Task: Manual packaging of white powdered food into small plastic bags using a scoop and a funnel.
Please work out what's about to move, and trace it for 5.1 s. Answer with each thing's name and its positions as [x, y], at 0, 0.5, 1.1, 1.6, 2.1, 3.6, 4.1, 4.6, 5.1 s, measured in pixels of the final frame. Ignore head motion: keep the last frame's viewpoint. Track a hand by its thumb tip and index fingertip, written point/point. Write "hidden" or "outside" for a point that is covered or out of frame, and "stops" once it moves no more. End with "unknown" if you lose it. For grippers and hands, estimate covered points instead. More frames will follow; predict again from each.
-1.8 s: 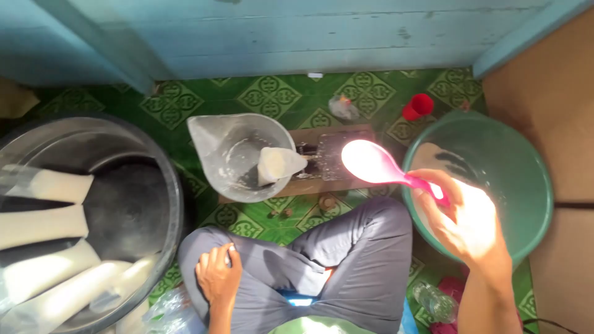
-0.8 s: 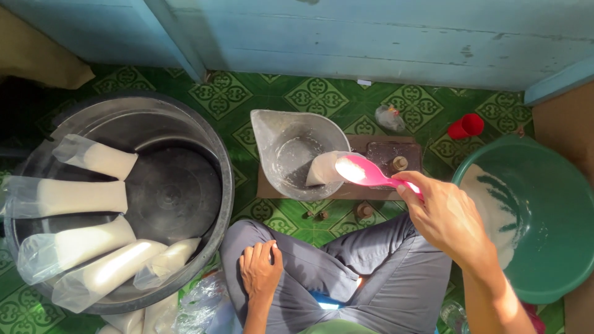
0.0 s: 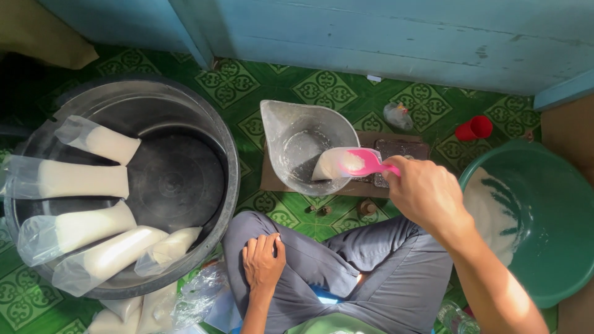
pink plastic spoon: [369, 164] [359, 166] [388, 174] [433, 177] [492, 187] [479, 210] [497, 220] [506, 221] [511, 212]
right hand: [390, 175]/[390, 165] [379, 183]/[376, 174] [413, 194]/[412, 175] [461, 203]/[459, 185] [506, 218]/[509, 201] [483, 236]/[480, 222] [501, 247]/[499, 237] [514, 253]/[516, 240] [529, 243]/[537, 229]

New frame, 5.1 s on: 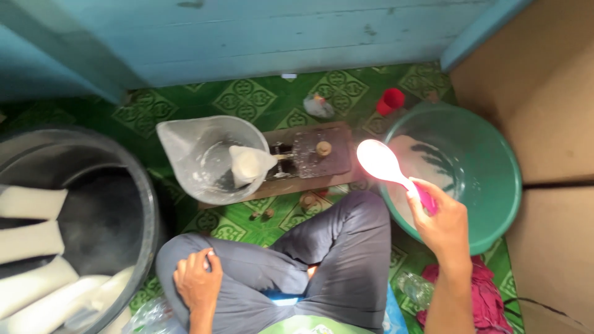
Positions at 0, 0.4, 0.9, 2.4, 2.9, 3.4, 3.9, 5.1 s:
pink plastic spoon: [393, 173] [320, 186] [265, 181] [243, 165] [240, 168] [267, 171] [363, 148] [394, 188]
left hand: [208, 255]/[209, 252] [205, 258]/[205, 255] [201, 260]/[201, 255] [198, 259]/[196, 254] [197, 259]/[196, 254] [200, 258]/[200, 254] [204, 256]/[205, 253] [208, 255]/[210, 252]
right hand: [411, 197]/[417, 182] [346, 209]/[344, 186] [286, 195]/[289, 180] [259, 171]/[265, 167] [259, 173]/[262, 170] [290, 187]/[292, 166] [380, 173]/[383, 158] [397, 199]/[397, 195]

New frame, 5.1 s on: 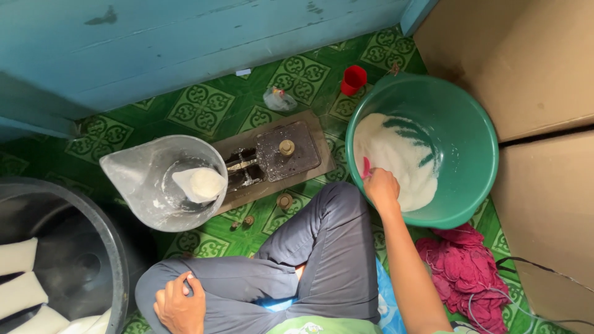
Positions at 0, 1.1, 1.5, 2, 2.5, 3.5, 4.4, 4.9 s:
pink plastic spoon: [367, 169] [368, 186] stops
small clear bag of white powder: [200, 184] [200, 184] [199, 188] [176, 221] [187, 242] [169, 256] [184, 200] [198, 188]
left hand: [186, 279]/[188, 275] [177, 293]/[176, 289] [174, 299]/[172, 296] [164, 304]/[142, 299] [189, 285]/[149, 278] outside/[82, 282] [129, 231]/[123, 219] [154, 214]/[148, 202]
right hand: [371, 180]/[372, 174] [187, 193]/[175, 172] [174, 189]/[167, 184] [114, 236]/[98, 239] [62, 314]/[40, 308] [106, 282]/[87, 285] [163, 193]/[152, 192] [182, 181]/[176, 177]

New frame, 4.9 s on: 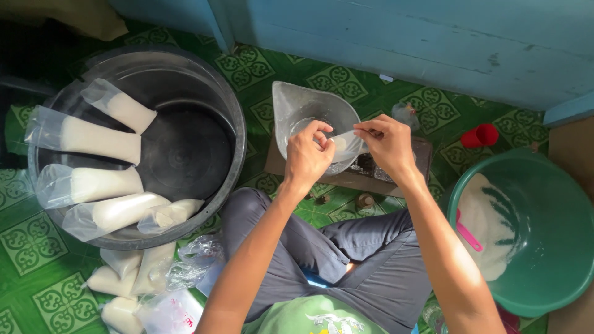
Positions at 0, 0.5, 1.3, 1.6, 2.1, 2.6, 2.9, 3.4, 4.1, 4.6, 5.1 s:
pink plastic spoon: [465, 231] [465, 231] [465, 231] [465, 231] [465, 231] [465, 231] [461, 214] [467, 216] [491, 221] [509, 225] [534, 201]
left hand: [328, 144]/[330, 134] [339, 145]/[339, 135] [347, 155]/[344, 132] [347, 154]/[339, 135] [298, 190]/[296, 180] [282, 207]/[278, 196] [283, 206]/[278, 196] [283, 206]/[277, 197] [281, 207]/[276, 199] [334, 243]/[331, 224] [335, 244]/[327, 229]
right hand: [359, 133]/[357, 127] [365, 133]/[362, 128] [370, 144]/[366, 134] [374, 143]/[378, 139] [414, 157]/[416, 146] [476, 203]/[479, 204] [460, 225]/[462, 228] [468, 234]/[465, 229] [490, 251]/[488, 239] [508, 257]/[513, 246] [548, 237]/[556, 218]

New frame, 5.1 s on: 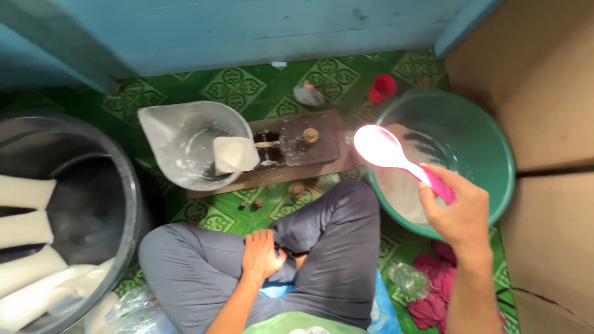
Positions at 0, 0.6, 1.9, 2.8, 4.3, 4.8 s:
pink plastic spoon: [398, 160] [277, 166] [201, 157] [209, 151] [409, 170] [396, 171]
left hand: [280, 249]/[267, 237] [275, 249]/[267, 230] [269, 248]/[265, 235] [270, 245]/[265, 234] [278, 241]/[274, 223] [279, 243]/[276, 224]
right hand: [427, 188]/[428, 167] [311, 181]/[311, 160] [227, 158]/[233, 153] [240, 157]/[249, 148] [422, 190]/[424, 185] [404, 192]/[404, 183]

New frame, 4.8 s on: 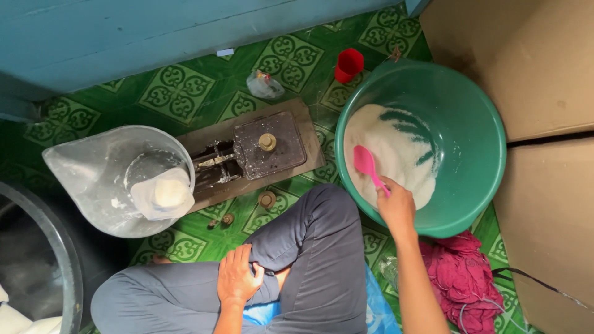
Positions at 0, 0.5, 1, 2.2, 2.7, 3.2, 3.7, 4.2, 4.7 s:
pink plastic spoon: [370, 169] [375, 164] [390, 161] [301, 197] [187, 235] [148, 232] [136, 228] [122, 226] [123, 217]
left hand: [256, 266]/[249, 246] [257, 265]/[249, 245] [258, 266]/[249, 246] [254, 270]/[244, 252] [250, 271]/[242, 258] stops
right hand: [382, 191]/[381, 179] [384, 190]/[386, 176] [403, 195]/[403, 181] [335, 221]/[327, 197] [218, 252]/[209, 227] [170, 245]/[173, 223] [157, 241]/[164, 218] [137, 234]/[149, 216] [138, 220]/[148, 214]

